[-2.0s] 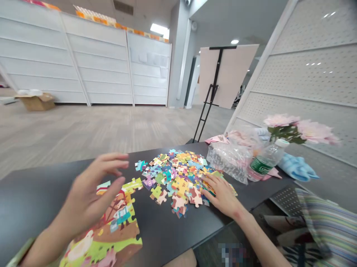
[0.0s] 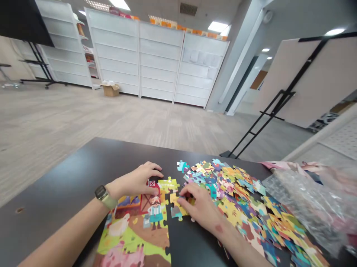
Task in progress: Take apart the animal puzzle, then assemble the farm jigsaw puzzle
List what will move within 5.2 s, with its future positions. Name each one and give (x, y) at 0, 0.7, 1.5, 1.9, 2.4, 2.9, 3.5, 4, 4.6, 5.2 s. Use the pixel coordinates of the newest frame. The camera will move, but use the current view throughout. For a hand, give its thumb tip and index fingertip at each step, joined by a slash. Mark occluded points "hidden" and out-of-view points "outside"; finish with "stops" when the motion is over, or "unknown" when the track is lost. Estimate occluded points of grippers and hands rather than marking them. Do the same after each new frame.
yellow and gray puzzle piece: (178, 206) (184, 215) (184, 215) (184, 215) (184, 215) (192, 205) (228, 211) hidden hidden hidden
pink and white puzzle piece: hidden hidden (224, 178) (188, 188) (164, 196) (168, 197) (162, 190) stops
brown and pink cow-patch puzzle piece: (228, 237) (228, 237) (228, 237) (228, 237) (228, 237) (228, 237) (228, 237) (198, 223) (165, 209) (165, 209)
left hand: (157, 191)/(164, 178) (145, 180)/(156, 162) (148, 188)/(163, 176) (153, 193)/(166, 178) (158, 194)/(167, 190) (167, 202)/(165, 193) (167, 200)/(164, 191) (166, 199)/(167, 190) (158, 189)/(161, 181) (158, 188)/(161, 180)
right hand: (180, 198)/(181, 199) (220, 184)/(210, 177) (221, 177)/(223, 180) (189, 185)/(188, 179) (167, 195)/(170, 194) (192, 210)/(189, 195) (226, 210)/(222, 208) unknown

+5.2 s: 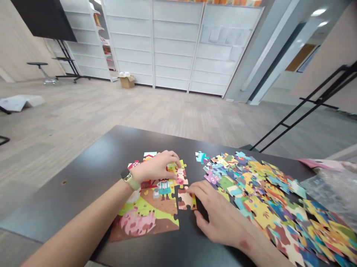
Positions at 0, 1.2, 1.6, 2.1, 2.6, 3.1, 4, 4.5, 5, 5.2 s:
brown and pink cow-patch puzzle piece: (186, 199) (207, 216) (207, 216) (207, 216) (207, 216) (207, 216) (207, 216) (207, 215) (214, 215) (215, 217)
lime green and pink puzzle piece: (221, 201) (221, 201) (221, 201) (221, 201) (221, 201) (221, 201) (222, 202) (194, 207) (191, 208) (192, 209)
orange and blue puzzle piece: hidden hidden (253, 243) (251, 245) (277, 249) (264, 235) hidden hidden hidden hidden
left hand: (178, 177)/(180, 170) (177, 177)/(181, 171) (177, 178)/(181, 170) (177, 178)/(181, 170) (177, 178)/(181, 171) (178, 178)/(182, 172) (192, 192)/(202, 190) (198, 211)/(199, 205) (188, 205)/(189, 202) (188, 207)/(188, 204)
right hand: (200, 211)/(185, 196) (265, 258)/(258, 236) (257, 257)/(266, 240) (260, 262)/(260, 241) (273, 255)/(277, 248) (267, 250)/(263, 238) (236, 219)/(228, 210) (221, 235)/(211, 204) (226, 231)/(215, 212) (227, 231)/(215, 215)

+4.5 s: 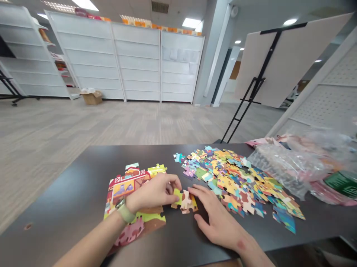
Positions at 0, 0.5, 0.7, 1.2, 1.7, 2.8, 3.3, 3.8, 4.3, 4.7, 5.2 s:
brown and pink cow-patch puzzle piece: (189, 202) (194, 199) (194, 201) (190, 202) (192, 201) (194, 201) (191, 200) (192, 199) (202, 192) (194, 199) (182, 197)
lime green and pink puzzle piece: (177, 199) (176, 201) (177, 202) (176, 204) (177, 203) (192, 223) (191, 223) (190, 221) (194, 215) stops
left hand: (180, 199)/(180, 195) (172, 200)/(173, 196) (173, 201)/(172, 198) (176, 203)/(181, 199) (176, 203)/(182, 197) (189, 227)/(182, 212) (188, 229)/(185, 208) (186, 225)/(183, 202) (176, 199)/(188, 199) (191, 203)/(197, 189) (183, 190)/(192, 192)
right hand: (201, 212)/(189, 191) (203, 207)/(193, 197) (203, 207)/(193, 198) (202, 208)/(190, 206) (206, 210)/(195, 191) (201, 198)/(194, 196) (199, 201)/(192, 202) (202, 201)/(197, 200) (210, 191)/(208, 193) (206, 197)/(202, 199) (202, 204)/(196, 200)

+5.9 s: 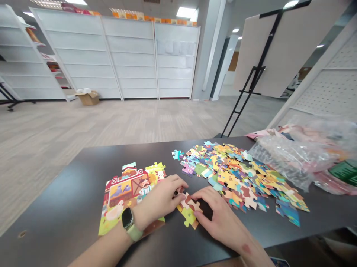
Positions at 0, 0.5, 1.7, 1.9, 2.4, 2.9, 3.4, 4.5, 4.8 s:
brown and pink cow-patch puzzle piece: (184, 202) (182, 200) (183, 198) (183, 198) (184, 198) (180, 206) (178, 209) (179, 213) (180, 210)
lime green and pink puzzle piece: (191, 214) (191, 214) (184, 214) (184, 214) (184, 214) (190, 215) (192, 208) stops
left hand: (183, 195)/(188, 191) (187, 203)/(188, 198) (175, 194)/(191, 206) (174, 194)/(190, 206) (178, 199)/(192, 205) (178, 199)/(186, 204) (178, 211)/(185, 199) (180, 222)/(181, 205) (186, 220)/(185, 205)
right hand: (198, 210)/(191, 203) (195, 213)/(192, 206) (202, 222)/(190, 215) (201, 222)/(190, 215) (201, 222)/(191, 214) (206, 203)/(197, 199) (200, 216)/(192, 197) (197, 214)/(189, 194) (197, 208)/(192, 199)

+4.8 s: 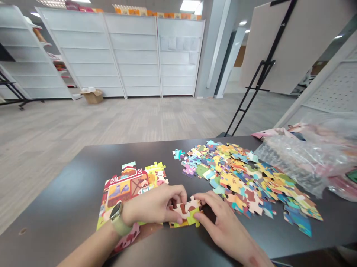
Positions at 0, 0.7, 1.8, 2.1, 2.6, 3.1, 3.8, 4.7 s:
brown and pink cow-patch puzzle piece: (178, 214) (186, 224) (193, 205) (189, 198) stops
lime green and pink puzzle piece: (192, 212) (199, 210) (217, 203) stops
yellow, white and brown puzzle piece: hidden hidden (236, 158) (236, 160) (190, 178) (179, 190) (170, 205) (166, 212)
left hand: (184, 226)/(184, 209) (193, 220)/(188, 206) (191, 197)/(191, 199) (177, 184)/(182, 185) (168, 174)/(171, 171) (168, 173)/(170, 173) (168, 175)/(171, 175) (163, 174)/(168, 174)
right hand: (197, 212)/(192, 202) (201, 209)/(198, 201) (237, 164)/(232, 161) (233, 164)/(232, 156) (192, 182)/(188, 172) (181, 193)/(174, 179) (168, 202)/(175, 197) (168, 210)/(167, 207)

